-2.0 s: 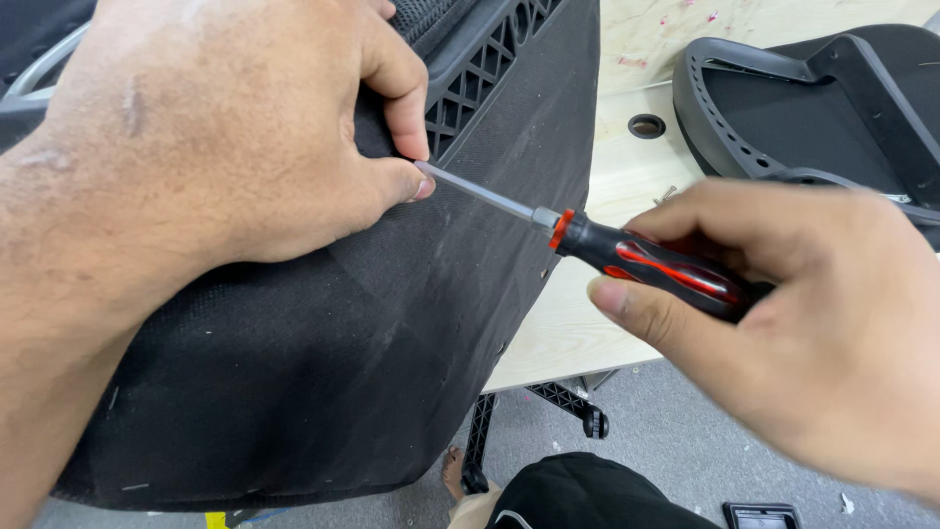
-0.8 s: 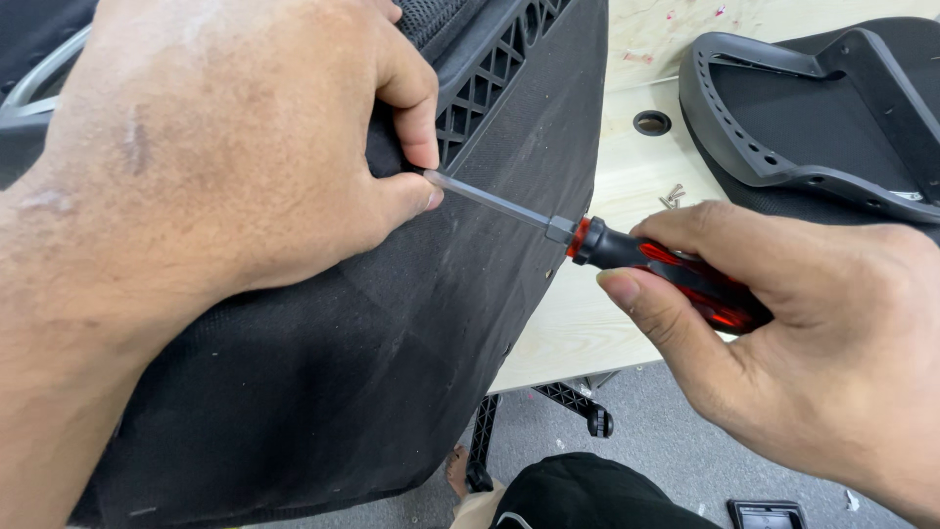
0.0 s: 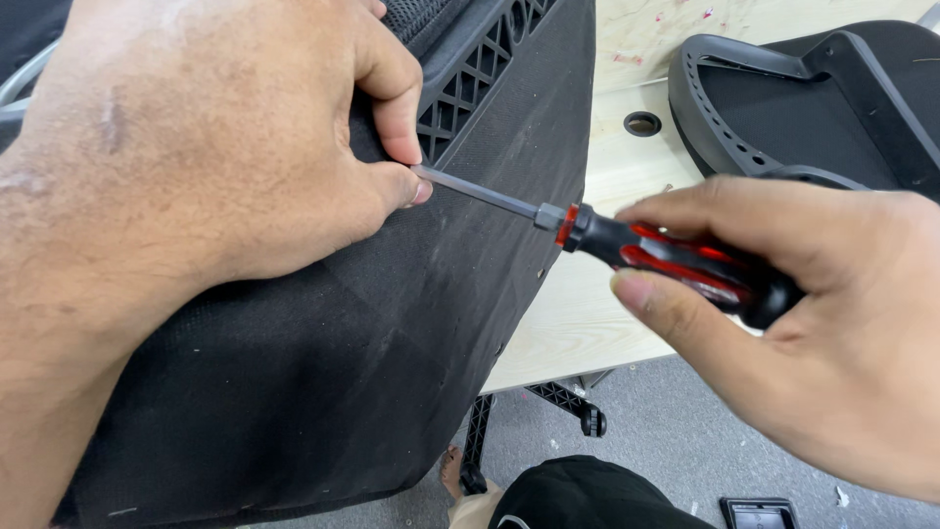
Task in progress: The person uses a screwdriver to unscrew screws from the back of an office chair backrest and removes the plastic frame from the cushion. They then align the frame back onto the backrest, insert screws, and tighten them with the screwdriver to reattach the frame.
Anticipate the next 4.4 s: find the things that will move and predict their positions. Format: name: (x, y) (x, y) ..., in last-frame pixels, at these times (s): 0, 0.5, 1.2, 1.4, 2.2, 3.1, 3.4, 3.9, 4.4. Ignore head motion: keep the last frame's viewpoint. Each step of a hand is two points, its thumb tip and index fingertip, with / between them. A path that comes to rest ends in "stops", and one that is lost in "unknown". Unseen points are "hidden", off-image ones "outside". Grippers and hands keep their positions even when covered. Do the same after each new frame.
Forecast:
red and black screwdriver: (599, 237) (615, 246) (619, 240) (622, 240) (633, 246) (637, 227) (643, 232) (617, 239) (618, 245)
black chair cushion with lattice armrest bracket: (360, 297) (373, 309) (374, 301) (372, 300) (384, 303) (381, 308) (385, 311) (374, 305) (380, 312)
left hand: (414, 194)/(368, 162) (414, 201)/(380, 171) (396, 191)/(367, 172) (404, 190)/(376, 161) (411, 183)/(385, 168) (408, 182)/(391, 175) (440, 192)/(430, 97) (416, 200)/(384, 159) (425, 201)/(397, 172)
right hand: (624, 284)/(640, 224) (642, 268)/(637, 277) (628, 289)/(663, 233) (636, 279)/(660, 277) (636, 292)/(674, 250) (648, 282)/(663, 225) (655, 249)/(663, 250) (643, 298)/(651, 252) (637, 264)/(642, 273)

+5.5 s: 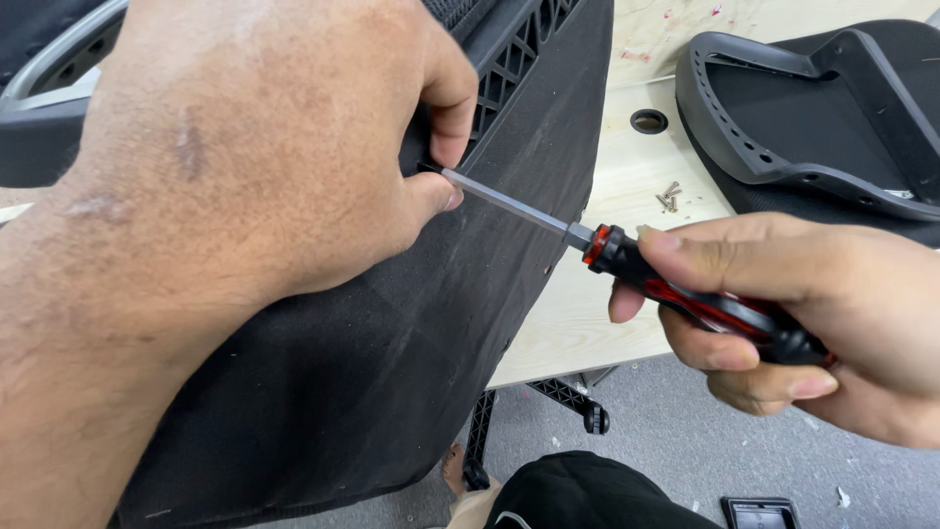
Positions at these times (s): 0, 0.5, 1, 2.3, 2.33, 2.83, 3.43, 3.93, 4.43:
red and black screwdriver: (624, 260) (625, 222) (619, 251) (622, 219) (621, 227) (611, 249) (612, 246) (585, 259) (601, 249)
left hand: (437, 194)/(403, 168) (429, 195)/(380, 165) (431, 191)/(414, 146) (406, 190)/(368, 165) (406, 191)/(369, 162) (432, 185)/(415, 48) (429, 178)/(370, 30) (420, 192)/(368, 55) (419, 187)/(370, 46)
right hand: (646, 244)/(628, 306) (632, 275)/(665, 220) (643, 225)/(620, 306) (640, 274)/(669, 216) (634, 276)/(666, 214) (638, 252)/(642, 300) (611, 281)/(655, 273) (606, 323)/(638, 297) (608, 227)/(620, 303)

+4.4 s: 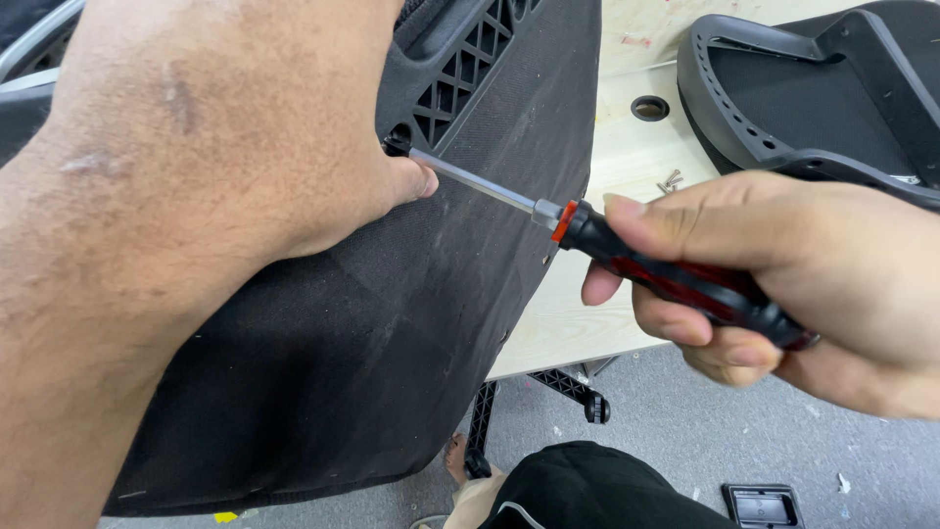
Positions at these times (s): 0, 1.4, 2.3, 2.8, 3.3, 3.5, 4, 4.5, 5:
red and black screwdriver: (595, 237) (613, 235) (612, 277) (628, 254) (621, 205) (638, 185) (568, 197) (557, 202) (589, 169)
black chair cushion with lattice armrest bracket: (370, 285) (385, 285) (376, 295) (365, 279) (359, 268) (367, 269) (333, 261) (340, 266) (346, 265)
metal armrest screw: (391, 143) (419, 147) (423, 161) (434, 145) (415, 133) (423, 134) (384, 130) (385, 135) (393, 130)
left hand: (408, 176)/(353, 30) (429, 177)/(373, 31) (427, 211)/(370, 74) (420, 179)/(354, 27) (386, 169)/(257, 60) (390, 165)/(263, 40) (368, 157)/(251, 33) (368, 164)/(255, 41) (368, 166)/(256, 47)
right hand: (600, 214)/(614, 292) (613, 269)/(624, 207) (618, 333)/(628, 308) (631, 308)/(634, 261) (649, 251)/(651, 198) (641, 231)/(650, 155) (593, 264)/(613, 224) (579, 215)/(622, 249) (598, 233)/(616, 195)

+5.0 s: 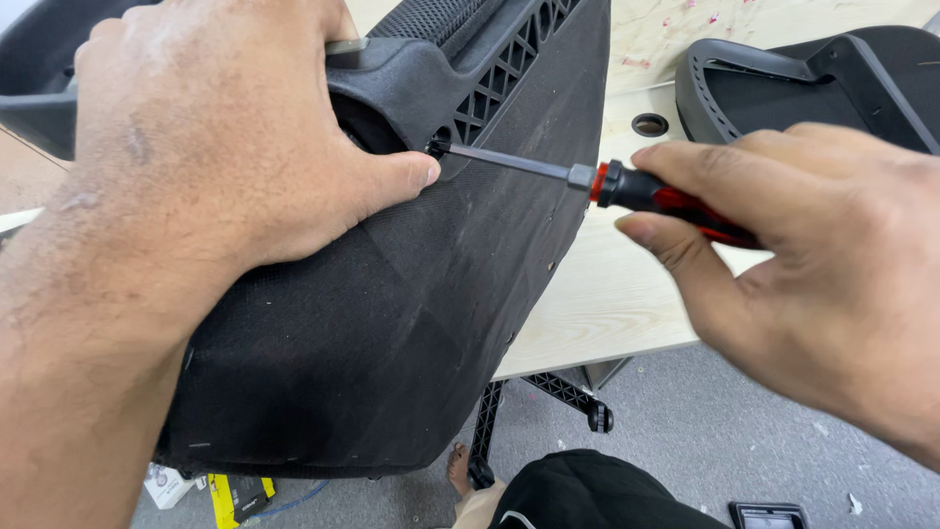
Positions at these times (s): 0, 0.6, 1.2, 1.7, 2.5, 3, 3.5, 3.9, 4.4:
red and black screwdriver: (623, 188) (635, 211) (634, 230) (635, 259) (641, 253) (629, 270) (643, 236) (647, 263) (714, 220)
black chair cushion with lattice armrest bracket: (382, 270) (391, 272) (388, 281) (393, 285) (400, 287) (389, 289) (383, 292) (378, 296) (391, 295)
metal armrest screw: (433, 145) (448, 152) (445, 164) (454, 166) (458, 169) (448, 170) (448, 162) (467, 153) (501, 134)
left hand: (408, 179)/(312, 66) (420, 174)/(319, 69) (416, 185)/(321, 82) (422, 184)/(324, 87) (425, 192)/(326, 79) (411, 197)/(327, 92) (411, 193)/(304, 105) (426, 167)/(342, 45) (454, 157)/(351, 88)
right hand: (629, 252)/(649, 215) (636, 253)/(675, 208) (644, 287)/(666, 235) (642, 309)/(653, 287) (656, 315)/(683, 283) (628, 254)/(616, 306) (660, 284)/(683, 221) (672, 261)/(658, 305) (702, 270)/(726, 232)

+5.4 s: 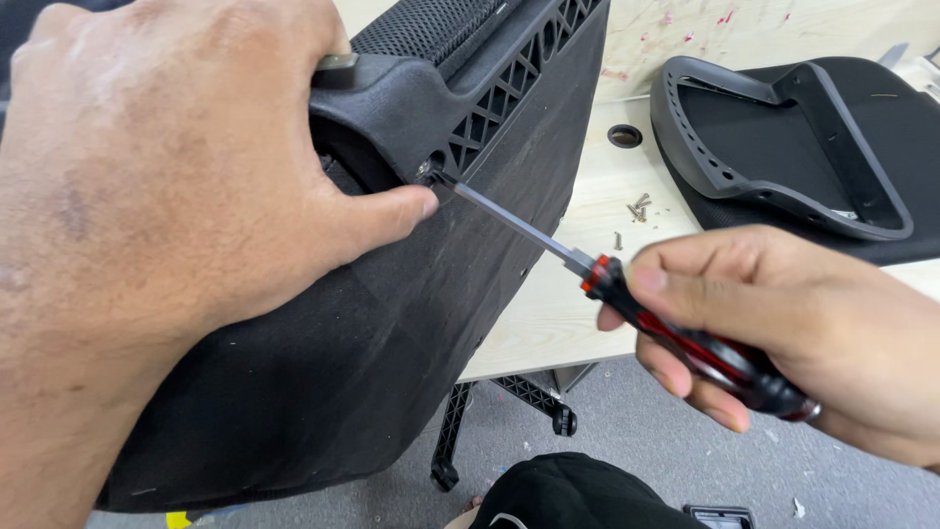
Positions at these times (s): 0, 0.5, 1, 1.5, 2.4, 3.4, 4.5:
red and black screwdriver: (617, 289) (669, 348) (637, 335) (539, 311) (514, 281) (361, 210) (534, 363)
black chair cushion with lattice armrest bracket: (350, 301) (337, 259) (289, 236) (231, 282) (275, 302) (283, 290) (264, 264)
metal armrest screw: (426, 169) (376, 156) (279, 124) (139, 158) (116, 243) (121, 192) (114, 200)
left hand: (398, 204)/(297, 83) (382, 205)/(293, 66) (315, 173)/(264, 31) (135, 200)/(47, 134) (114, 268)/(55, 268) (81, 286)/(74, 316) (209, 274)/(172, 272)
right hand: (647, 275)/(633, 325) (669, 355)/(679, 381) (628, 357)/(641, 365) (514, 308)/(519, 335) (487, 281)/(492, 304) (343, 240)/(374, 248) (513, 372)/(523, 394)

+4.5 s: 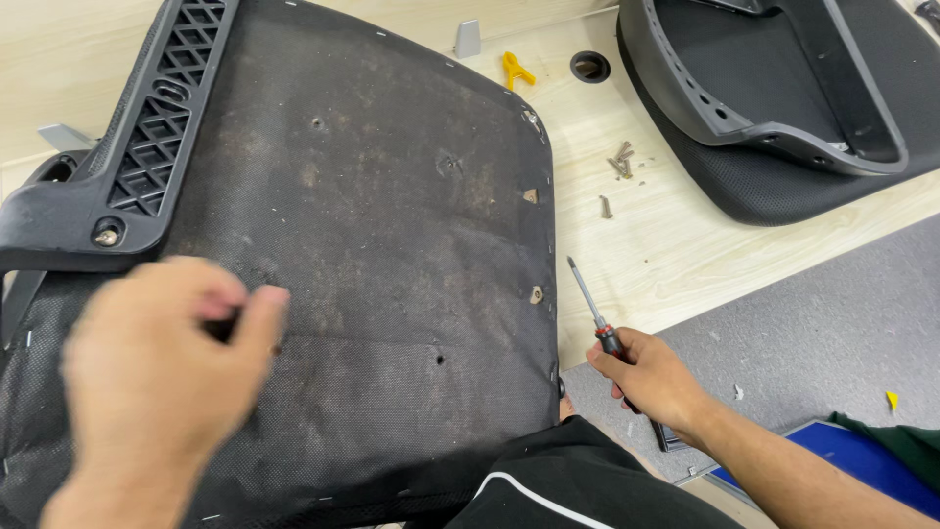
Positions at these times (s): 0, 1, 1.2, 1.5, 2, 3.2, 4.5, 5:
red and black screwdriver: (608, 339) (726, 289) (736, 256) (784, 145) (798, 135) (605, 269) (538, 197) (502, 218)
black chair cushion with lattice armrest bracket: (294, 264) (294, 264) (294, 264) (294, 264) (294, 264) (340, 261) (408, 357) (419, 368)
metal armrest screw: (106, 235) (106, 235) (106, 235) (106, 235) (106, 235) (152, 216) outside outside
left hand: (268, 310)/(225, 315) (567, 335)/(542, 331) (585, 340)/(561, 342) (585, 340)/(562, 346) (575, 335)/(549, 338) (140, 284)/(3, 252) outside outside
right hand: (589, 351)/(599, 370) (698, 296)/(721, 322) (712, 267)/(728, 289) (768, 175)/(790, 161) (789, 161)/(812, 122) (566, 264)/(579, 294) (524, 246)/(565, 235) (502, 267)/(514, 229)

